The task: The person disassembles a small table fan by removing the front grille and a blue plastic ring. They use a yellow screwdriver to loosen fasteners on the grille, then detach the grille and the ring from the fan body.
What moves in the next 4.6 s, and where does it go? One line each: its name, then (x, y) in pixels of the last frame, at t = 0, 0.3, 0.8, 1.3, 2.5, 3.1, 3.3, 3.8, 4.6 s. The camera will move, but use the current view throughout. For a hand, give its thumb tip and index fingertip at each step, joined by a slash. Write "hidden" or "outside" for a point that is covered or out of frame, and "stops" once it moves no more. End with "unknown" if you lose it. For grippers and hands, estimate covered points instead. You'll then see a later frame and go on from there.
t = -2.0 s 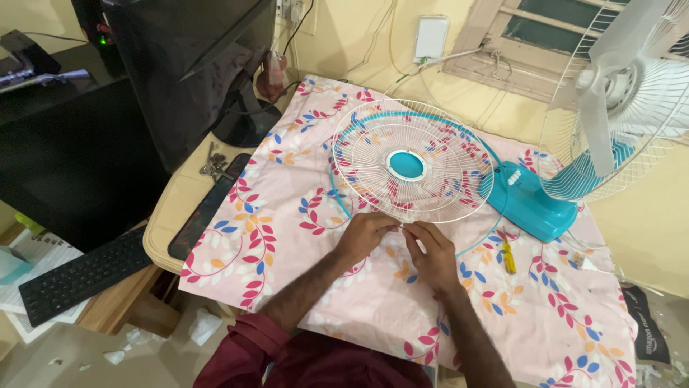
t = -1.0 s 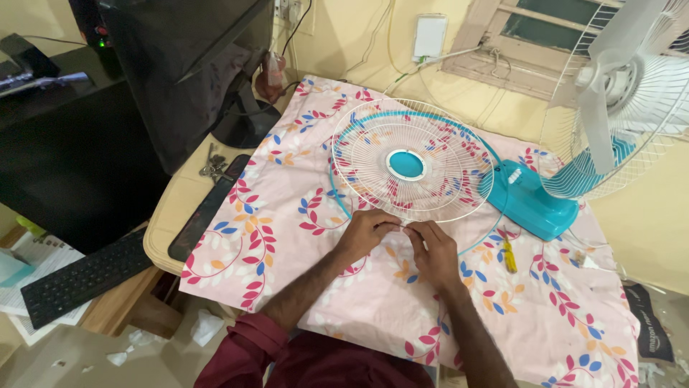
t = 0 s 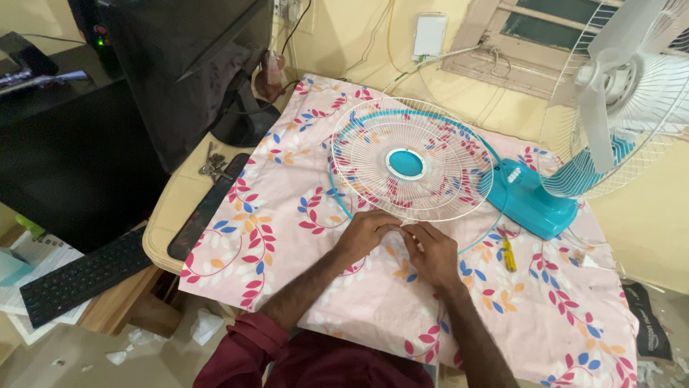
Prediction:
left hand: (394, 228)/(398, 221) (397, 230)/(400, 222) (394, 224)/(394, 216) (403, 231)/(403, 223) (296, 186)/(298, 177) (301, 195)/(308, 192) (301, 196)/(307, 187) (314, 202)/(318, 193) (365, 217)/(351, 220)
right hand: (404, 234)/(406, 228) (403, 237)/(406, 228) (422, 225)/(423, 219) (407, 234)/(408, 225) (407, 235)/(407, 228) (409, 234)/(409, 226) (409, 235)/(409, 227) (411, 234)/(412, 226) (441, 214)/(474, 206)

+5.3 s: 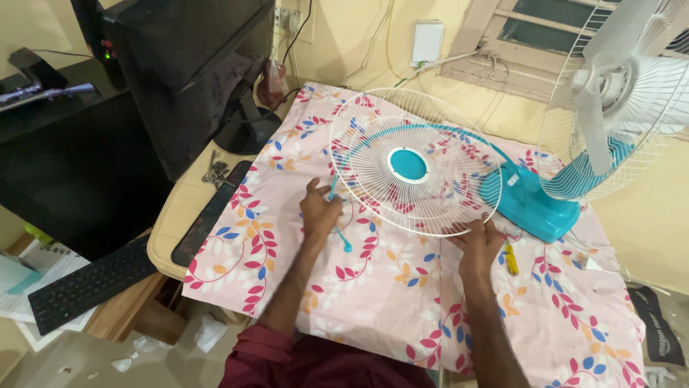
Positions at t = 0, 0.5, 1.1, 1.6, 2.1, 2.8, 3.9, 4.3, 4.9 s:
white wire fan grille with blue hub: (409, 164) (403, 169) (392, 177) (413, 164) (411, 175) stops
blue plastic ring: (420, 126) (415, 128) (341, 60) (307, 78) (277, 55) (284, 35) (356, 14) (409, 51) (398, 38)
left hand: (335, 200)/(318, 180) (313, 175)/(322, 176) (268, 174)/(277, 164) (274, 174)/(267, 162) (282, 184)/(277, 178) (309, 209)/(305, 215) (320, 190)/(324, 177) (314, 188)/(308, 168) (274, 173)/(266, 162)

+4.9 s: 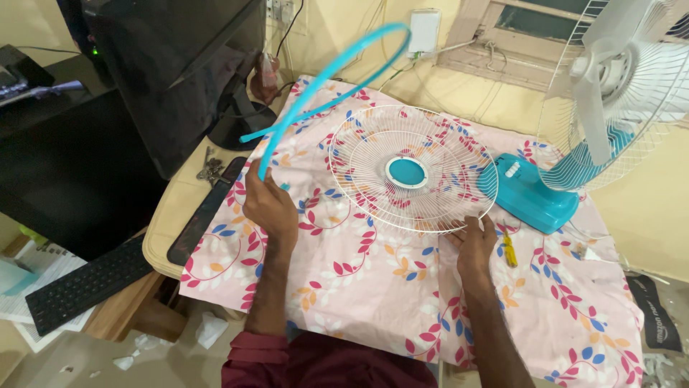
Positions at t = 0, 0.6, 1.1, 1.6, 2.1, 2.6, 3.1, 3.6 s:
white wire fan grille with blue hub: (407, 171) (407, 173) (408, 173) (407, 171) (406, 171) (416, 147) (408, 171) (407, 172)
blue plastic ring: (388, 29) (365, 14) (261, 76) (256, 71) (257, 71) (262, 65) outside outside
left hand: (266, 172)/(257, 161) (286, 172)/(295, 176) (269, 175)/(288, 176) (269, 171)/(249, 170) (288, 175)/(245, 171) (295, 156)/(249, 155) (288, 178)/(250, 177) (288, 182)/(250, 183)
right hand: (471, 218)/(474, 210) (469, 219)/(473, 210) (470, 219)/(471, 209) (470, 219)/(473, 209) (469, 217)/(474, 210) (477, 197)/(487, 192) (466, 217)/(473, 210) (463, 221)/(471, 212)

